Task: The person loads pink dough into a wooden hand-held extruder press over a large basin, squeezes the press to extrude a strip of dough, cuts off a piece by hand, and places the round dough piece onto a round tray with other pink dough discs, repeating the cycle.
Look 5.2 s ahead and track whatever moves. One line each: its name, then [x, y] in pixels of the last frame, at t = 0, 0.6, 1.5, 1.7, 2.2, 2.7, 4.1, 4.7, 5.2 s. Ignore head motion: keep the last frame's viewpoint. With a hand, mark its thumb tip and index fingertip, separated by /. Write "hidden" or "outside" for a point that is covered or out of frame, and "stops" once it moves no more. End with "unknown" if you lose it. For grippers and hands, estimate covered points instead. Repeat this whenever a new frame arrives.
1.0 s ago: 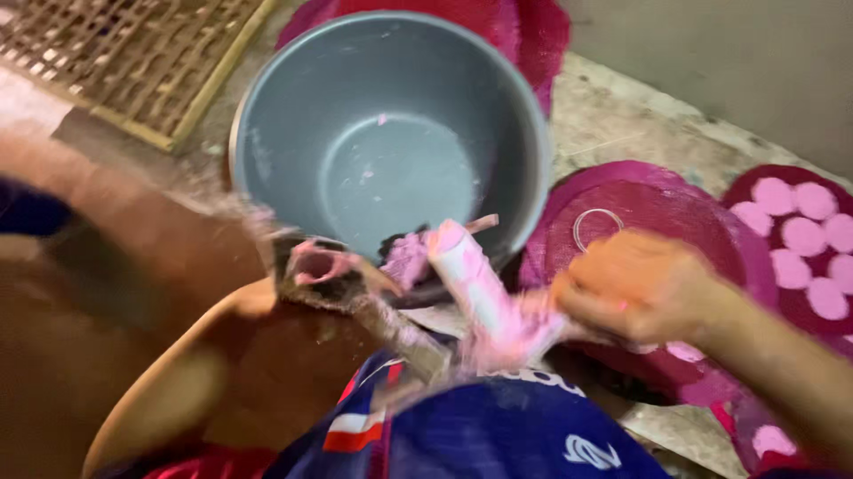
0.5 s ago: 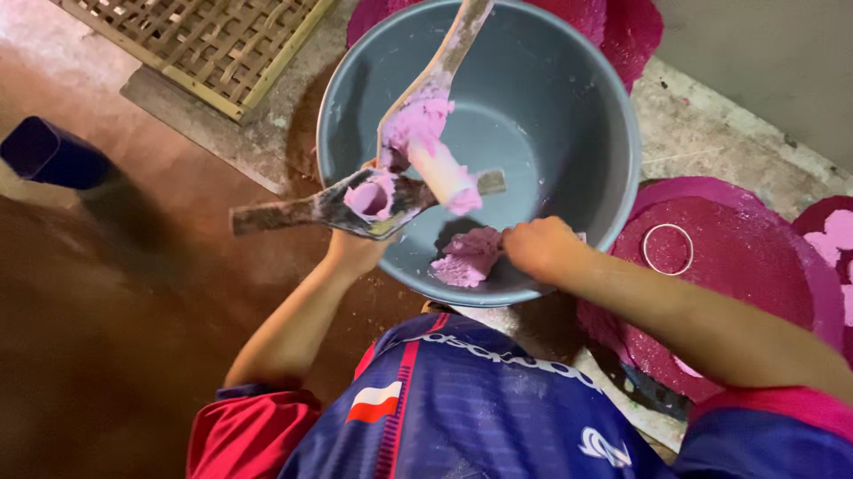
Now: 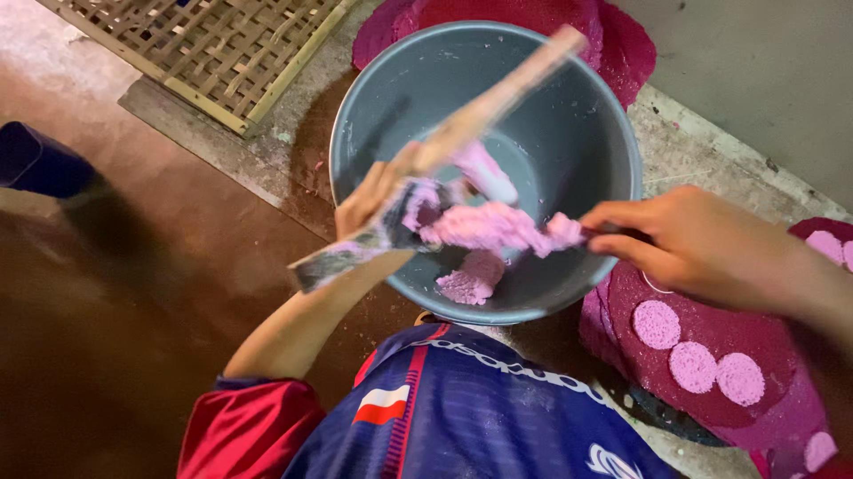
wooden extruder press with brass nozzle: [426, 200] [431, 182] [466, 207] [433, 180] [446, 184] [399, 124] [414, 161] [512, 237] [663, 413]
dough-covered knife: [566, 234] [531, 227] [528, 210] [528, 206] [490, 217] [457, 228] [538, 146] [519, 227] [508, 275]
scooped portion of pink dough: [480, 226] [420, 193] [469, 217] [430, 195] [445, 196] [403, 134] [369, 180] hidden hidden
left hand: [444, 203]/[422, 152] [443, 215]/[437, 181] [468, 227]/[469, 177] [442, 194]/[439, 150] [442, 202]/[441, 163] [410, 148]/[390, 107] [406, 224]/[422, 193] [498, 286]/[517, 266] [616, 407]/[616, 383]
right hand: [587, 251]/[573, 232] [599, 260]/[573, 235] [502, 252]/[499, 237] [607, 256]/[587, 234] [525, 238]/[514, 224] [494, 246]/[482, 219] [562, 176]/[549, 143] [647, 264]/[648, 167] outside

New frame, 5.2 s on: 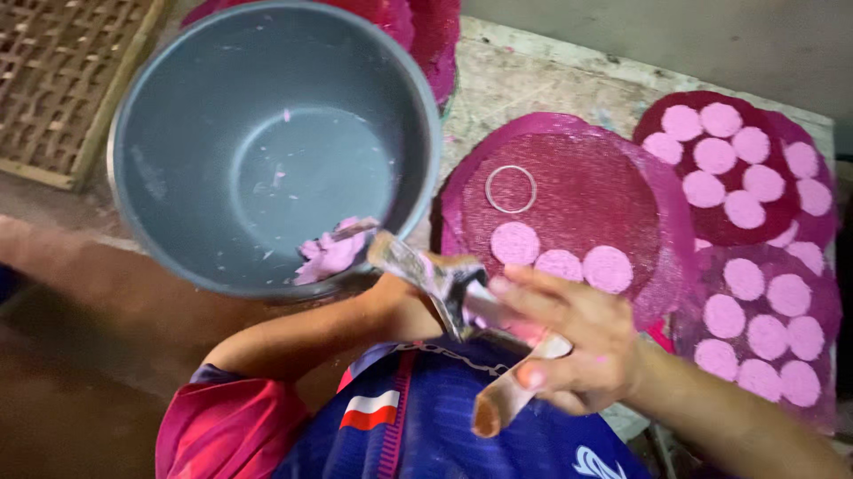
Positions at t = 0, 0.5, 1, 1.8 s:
wooden extruder press with brass nozzle: [480, 313] [603, 281] [729, 277] [694, 289]
left hand: [468, 324]/[463, 301] [575, 304]/[580, 265] [482, 205]/[480, 193] [515, 296]/[526, 279]
right hand: [534, 366]/[533, 351] [691, 377]/[586, 327] [712, 359]/[666, 295] [665, 360]/[636, 301]

